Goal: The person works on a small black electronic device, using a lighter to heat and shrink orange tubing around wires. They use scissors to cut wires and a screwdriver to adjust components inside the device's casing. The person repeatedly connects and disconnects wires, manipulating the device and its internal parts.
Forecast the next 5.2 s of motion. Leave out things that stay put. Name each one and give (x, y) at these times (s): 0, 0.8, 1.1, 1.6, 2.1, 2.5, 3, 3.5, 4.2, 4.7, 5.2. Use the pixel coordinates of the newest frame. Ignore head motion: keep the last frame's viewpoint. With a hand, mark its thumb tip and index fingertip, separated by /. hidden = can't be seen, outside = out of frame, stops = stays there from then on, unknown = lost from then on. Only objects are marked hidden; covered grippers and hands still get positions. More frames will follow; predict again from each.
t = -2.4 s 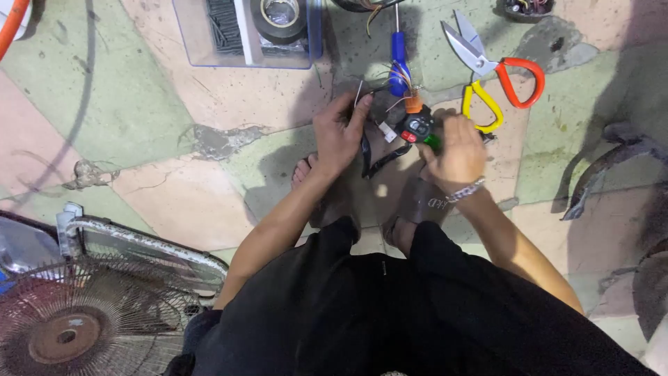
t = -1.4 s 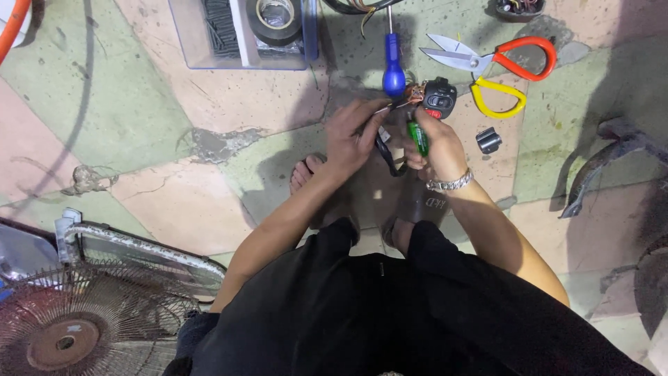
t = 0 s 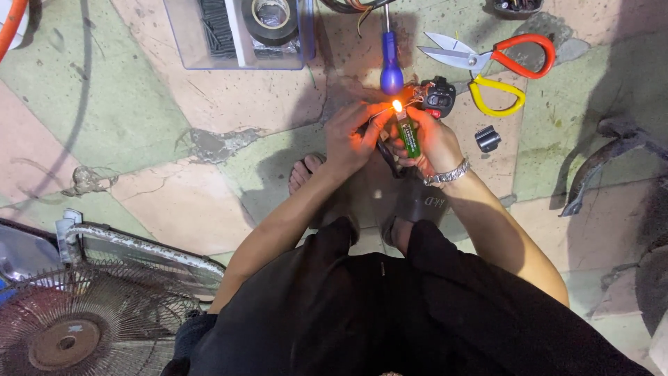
green lighter: (408, 136) (412, 136) (408, 139) (508, 111) hidden hidden hidden (537, 90) stops
black switch unit with red button and wire harness: (438, 98) (439, 98) (438, 98) (439, 99) (447, 98) (446, 101) (449, 94) (452, 97) (423, 118) (409, 112) (414, 112)
black switch housing with thick black cable: (517, 6) (517, 6) (517, 6) (517, 6) outside (519, 102) (547, 67) (543, 64) (544, 69) stops
left hand: (383, 121)/(385, 109) (384, 117)/(385, 108) (386, 111)/(385, 111) (385, 111)/(382, 105) (384, 112)/(380, 104) (382, 113)/(378, 105) (384, 134)/(345, 85) (438, 126)/(433, 102) (413, 143)/(422, 97) (386, 117)/(413, 109) (392, 114)/(425, 100)
right hand: (412, 102)/(393, 131) (419, 97)/(401, 124) (411, 103)/(398, 129) (499, 94)/(522, 92) (503, 11)/outside (485, 105)/(530, 109) (508, 61)/(578, 51) (505, 56)/(573, 47) (505, 61)/(572, 49) (504, 60)/(572, 50) (506, 65)/(569, 55)

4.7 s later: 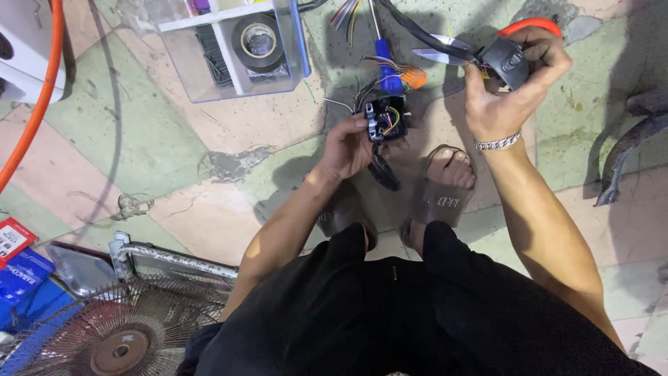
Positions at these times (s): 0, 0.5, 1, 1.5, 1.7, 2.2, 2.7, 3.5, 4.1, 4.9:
green lighter: (532, 76) (532, 76) (532, 76) (532, 76) (532, 76) (532, 76) (532, 76) (532, 76) (532, 76) (508, 129)
black switch unit with red button and wire harness: (385, 118) (390, 117) (391, 119) (392, 118) (393, 118) (390, 120) (389, 122) (432, 126) stops
black switch housing with thick black cable: (504, 64) (503, 65) (497, 70) (496, 71) (490, 75) (496, 51) (496, 48) (474, 44) stops
scissors with orange and yellow handles: (463, 56) (463, 56) (463, 56) (463, 56) (463, 56) (463, 56) (463, 56) (463, 56) (469, 63) (483, 94)
left hand: (364, 125)/(390, 114) (367, 122)/(403, 103) (369, 120)/(398, 117) (369, 121)/(395, 121) (370, 120)/(399, 118) (370, 121)/(396, 120) (369, 123)/(389, 122) (349, 124)/(332, 110) (329, 134)/(330, 124) (328, 134)/(329, 124)
right hand: (469, 56)/(531, 40) (473, 61)/(528, 45) (481, 64)/(521, 59) (482, 65)/(520, 58) (464, 67)/(510, 59) (450, 74)/(488, 43) (449, 73)/(480, 43) (435, 98)/(441, 99) (507, 93)/(516, 59) (486, 148)/(501, 66)

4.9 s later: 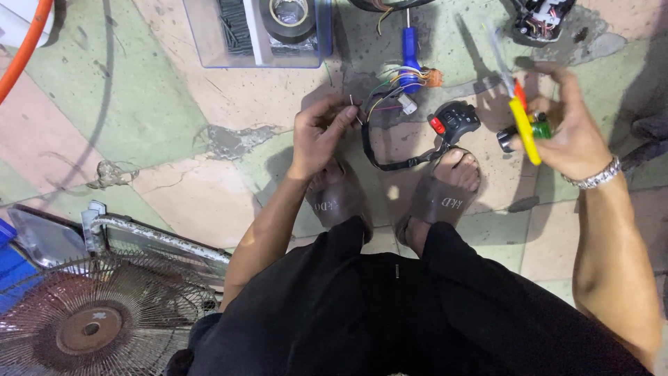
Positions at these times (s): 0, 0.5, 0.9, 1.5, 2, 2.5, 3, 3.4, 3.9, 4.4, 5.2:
green lighter: (536, 128) (483, 134) stops
black switch unit with red button and wire harness: (454, 121) (453, 121) (451, 117) (437, 142) (431, 137) (433, 147) (423, 141) (424, 147) (430, 151) (432, 144) (431, 144)
scissors with orange and yellow handles: (512, 91) (548, 90) (538, 88) (511, 97) (511, 97) (511, 97) (511, 97) (509, 95) (505, 131) (421, 130) (419, 130)
left hand: (353, 113)/(354, 103) (358, 108)/(353, 97) (361, 102)/(360, 101) (340, 84)/(339, 89) (344, 85)/(342, 90) (352, 93)/(349, 93) (362, 100)/(359, 92) (356, 95)/(354, 80) (371, 106)/(372, 102) (385, 115)/(382, 117) (388, 116)/(385, 122)
right hand: (508, 147)/(536, 64) (510, 116)/(531, 82) (526, 112)/(554, 75) (441, 133)/(448, 142) (443, 123)/(453, 131) (436, 138)/(453, 137) (426, 141)/(445, 130) (536, 122)/(551, 70) (496, 162)/(521, 116) (406, 150)/(428, 120) (406, 148)/(424, 120)

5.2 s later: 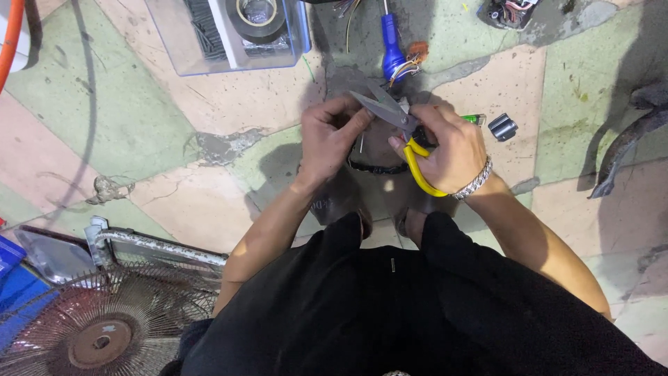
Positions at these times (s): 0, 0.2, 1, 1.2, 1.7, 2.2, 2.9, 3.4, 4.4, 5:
black switch unit with red button and wire harness: (422, 136) (421, 136) (423, 138) (421, 140) (412, 141) (418, 142) (404, 141) (416, 137) (405, 142) (407, 140)
scissors with orange and yellow handles: (405, 123) (405, 123) (406, 125) (404, 127) (402, 130) (402, 129) (420, 129) (453, 103) (399, 88) (411, 114)
left hand: (372, 112)/(369, 118) (375, 112)/(367, 117) (366, 116)/(369, 112) (371, 113)/(372, 120) (378, 117)/(373, 131) (363, 108)/(364, 129) (356, 109)/(361, 118) (344, 82)/(339, 52) (382, 113)/(378, 107) (372, 103)/(370, 107)
right hand: (395, 142)/(411, 113) (395, 141)/(411, 114) (395, 138)/(412, 110) (397, 144)/(409, 115) (395, 155)/(401, 130) (393, 147)/(406, 121) (411, 147)/(405, 139) (436, 129)/(437, 105) (387, 118)/(394, 83) (394, 141)/(417, 98)

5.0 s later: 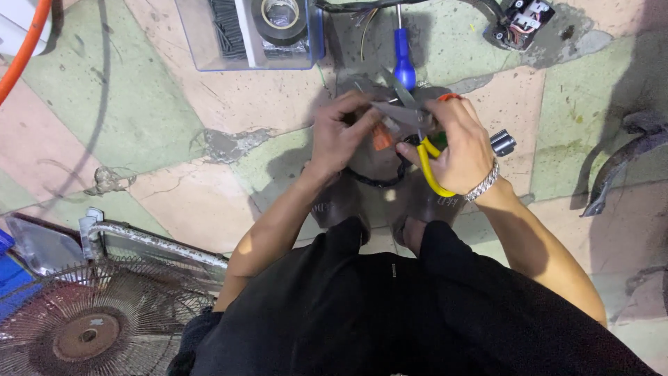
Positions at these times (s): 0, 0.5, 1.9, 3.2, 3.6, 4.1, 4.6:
black switch unit with red button and wire harness: (413, 144) (410, 144) (409, 144) (408, 129) (407, 150) (392, 161) (398, 159)
scissors with orange and yellow handles: (419, 119) (412, 123) (416, 125) (451, 130) (519, 80) (517, 86) (517, 86)
left hand: (382, 107)/(380, 110) (379, 105)/(380, 111) (376, 120)/(379, 116) (384, 139)/(390, 138) (402, 144)/(404, 134) (377, 125)/(377, 120) (235, 22)/(232, 27)
right hand: (399, 146)/(423, 105) (402, 146)/(417, 117) (432, 131)/(421, 112) (453, 138)/(440, 167) (490, 112)/(538, 71) (392, 133)/(390, 129) (393, 141)/(386, 129)

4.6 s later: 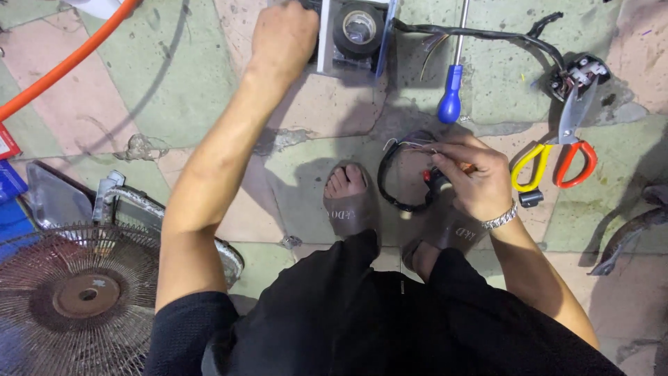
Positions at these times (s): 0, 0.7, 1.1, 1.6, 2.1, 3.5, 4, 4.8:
left hand: (303, 24)/(298, 28) (395, 113)/(392, 105) (403, 126)/(400, 114) (413, 135)/(403, 120) (428, 153)/(419, 125) (400, 133)/(399, 127) (412, 138)/(410, 128) (431, 154)/(429, 147)
right hand: (436, 161)/(431, 149) (435, 155)/(437, 150) (432, 155)/(432, 149) (430, 158)/(431, 152) (432, 167)/(440, 142) (465, 138)/(462, 133) (462, 142)/(459, 137) (444, 158)/(441, 154)

